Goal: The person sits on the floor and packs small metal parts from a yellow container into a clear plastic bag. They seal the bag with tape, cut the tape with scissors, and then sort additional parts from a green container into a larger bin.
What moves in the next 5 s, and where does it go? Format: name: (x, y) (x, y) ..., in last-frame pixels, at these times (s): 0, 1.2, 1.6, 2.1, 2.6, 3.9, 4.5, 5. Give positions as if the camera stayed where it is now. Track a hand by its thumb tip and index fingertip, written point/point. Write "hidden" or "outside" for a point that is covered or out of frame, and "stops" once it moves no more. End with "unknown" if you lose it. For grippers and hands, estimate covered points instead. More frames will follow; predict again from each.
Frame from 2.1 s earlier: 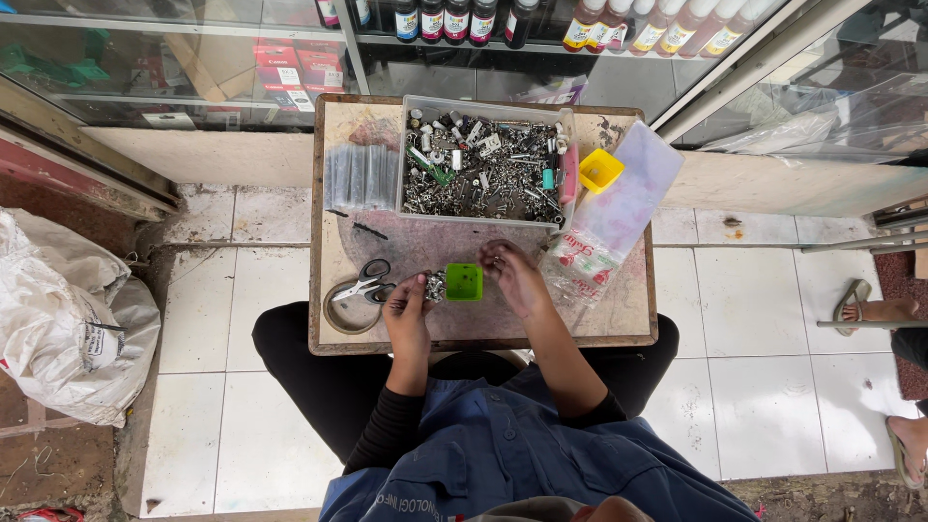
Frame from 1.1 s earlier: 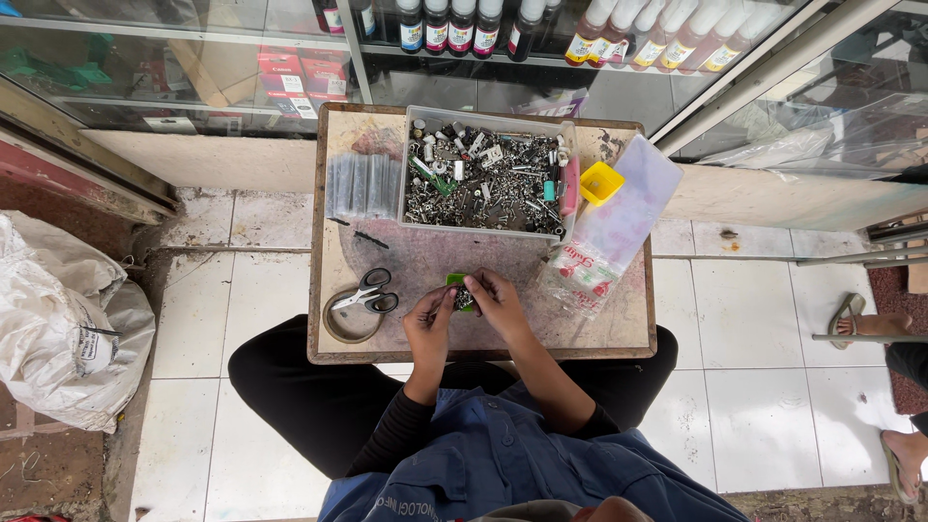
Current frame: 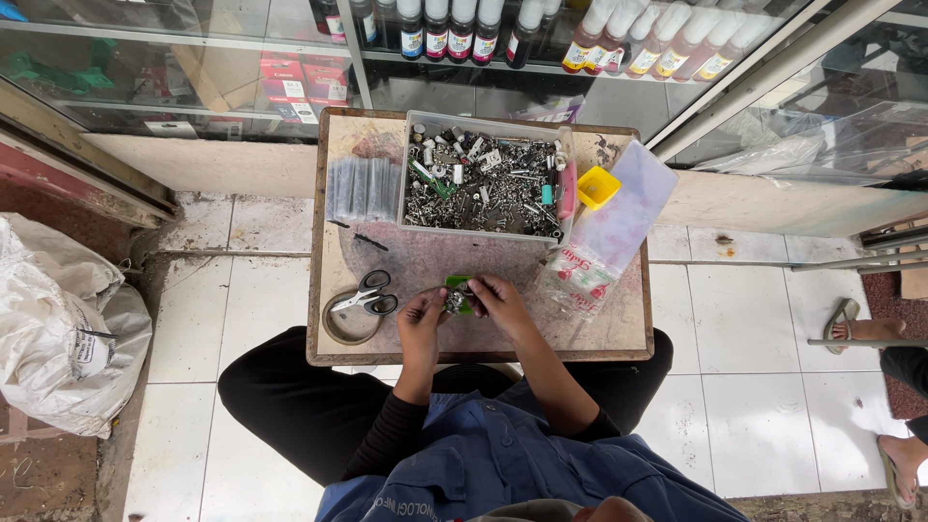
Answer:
clump of small metal screws: (455, 300) (447, 299) (453, 298) (451, 297) (427, 293) (442, 286) stops
left hand: (444, 290)/(448, 288) (436, 289)/(437, 287) (444, 290)/(446, 287) (438, 288)/(440, 287) (415, 289)/(415, 287) (431, 286)/(433, 283) (420, 285)/(421, 285) (427, 284)/(427, 284)
right hand: (472, 280)/(468, 295) (471, 281)/(459, 273) (458, 281)/(466, 302) (464, 281)/(461, 297) (508, 267)/(465, 266) (444, 292)/(453, 295) (475, 277)/(456, 278) (503, 272)/(459, 275)

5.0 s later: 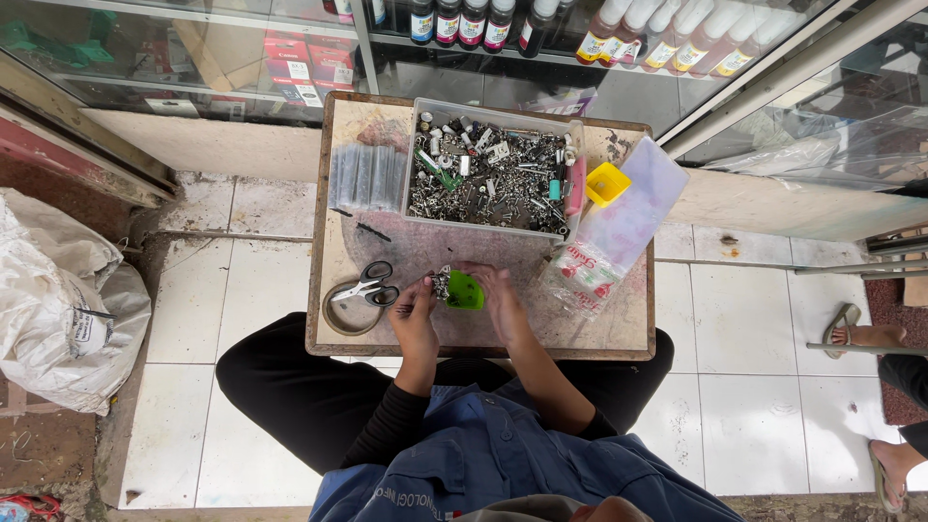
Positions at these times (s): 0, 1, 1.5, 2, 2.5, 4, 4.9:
clump of small metal screws: (439, 284) (444, 283) (445, 284) (452, 285) (448, 288) (461, 285) (445, 284)
left hand: (430, 278)/(430, 277) (434, 274)/(435, 274) (433, 276)/(434, 276) (440, 276)/(442, 277) (435, 281)/(438, 281) (448, 282)/(453, 283) (429, 281)/(436, 278)
right hand: (507, 269)/(462, 270) (470, 284)/(464, 282) (521, 266)/(482, 244) (456, 295)/(465, 299) (496, 272)/(491, 282) (465, 286)/(471, 290) (507, 268)/(516, 288)

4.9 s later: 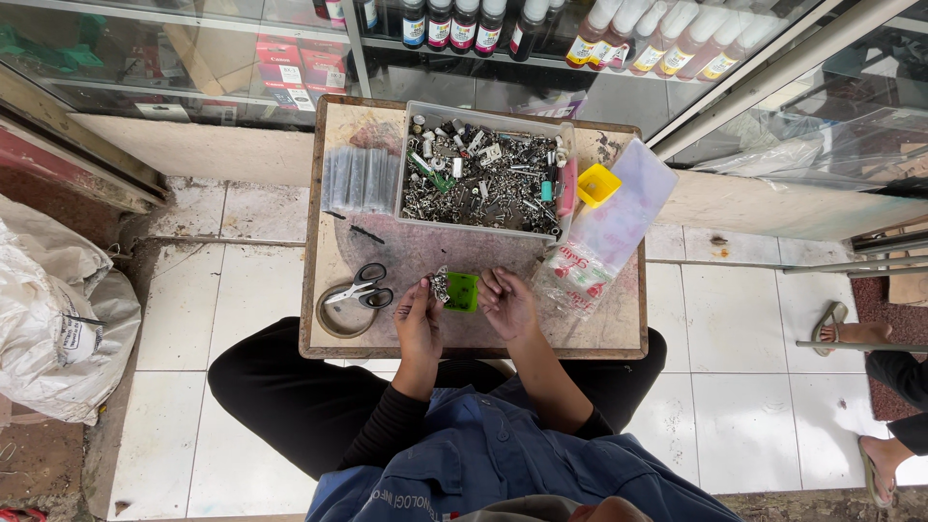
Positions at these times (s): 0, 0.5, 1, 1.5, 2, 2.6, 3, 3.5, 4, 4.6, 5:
clump of small metal screws: (439, 286) (436, 284) (428, 283) (427, 282) (431, 287) (429, 288) (429, 288) (435, 288) (400, 287) (402, 287) (419, 291)
left hand: (423, 283)/(430, 280) (419, 281)/(426, 278) (410, 284)/(417, 283) (409, 281)/(418, 280) (412, 286)/(420, 286) (411, 284)/(420, 283) (411, 286)/(420, 283) (417, 283)/(425, 281) (382, 287)/(389, 284) (382, 289)/(390, 286) (402, 290)/(406, 292)
right hand: (500, 270)/(510, 289) (513, 269)/(516, 256) (537, 321)/(548, 313) (538, 338)/(550, 324) (542, 324)/(543, 321) (544, 321)/(551, 311) (553, 323)/(558, 308) (561, 302)/(557, 296) (434, 356)/(443, 337) (481, 307)/(479, 318) (532, 270)/(498, 236)

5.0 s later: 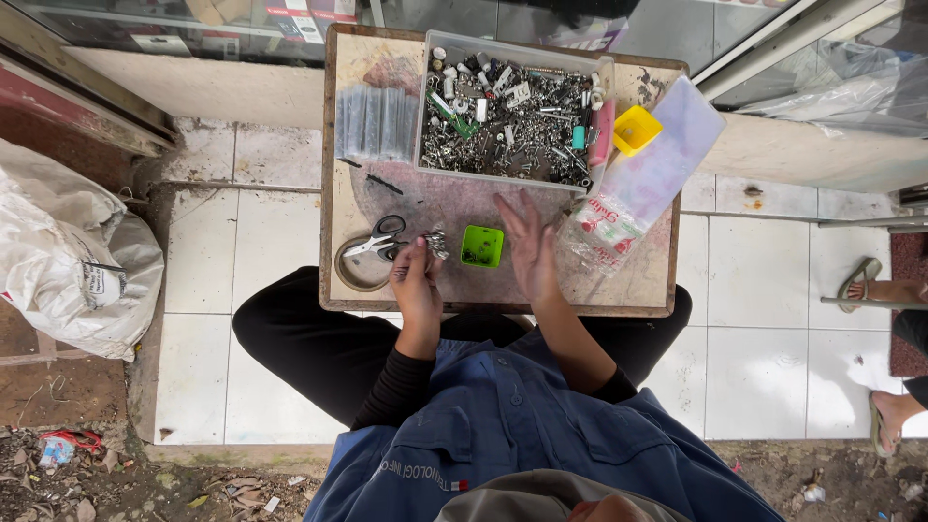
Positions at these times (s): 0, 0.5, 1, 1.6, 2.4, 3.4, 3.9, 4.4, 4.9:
clump of small metal screws: (435, 245) (471, 241) (478, 252) (476, 251) (462, 246) (505, 188) (490, 213) (492, 216) (483, 211)
left hand: (418, 244)/(422, 246) (461, 242)/(461, 242) (470, 248)/(471, 246) (466, 242)/(467, 242) (451, 240)/(449, 244) (491, 189)/(490, 186) (485, 202)/(484, 204) (483, 203)/(482, 207) (473, 200)/(470, 203)
right hand: (556, 227)/(521, 189) (468, 248)/(473, 227) (481, 243)/(482, 237) (487, 239)/(487, 233) (523, 241)/(491, 202) (500, 200)/(515, 173) (494, 205)/(496, 194) (502, 204)/(499, 198) (543, 193)/(530, 175)

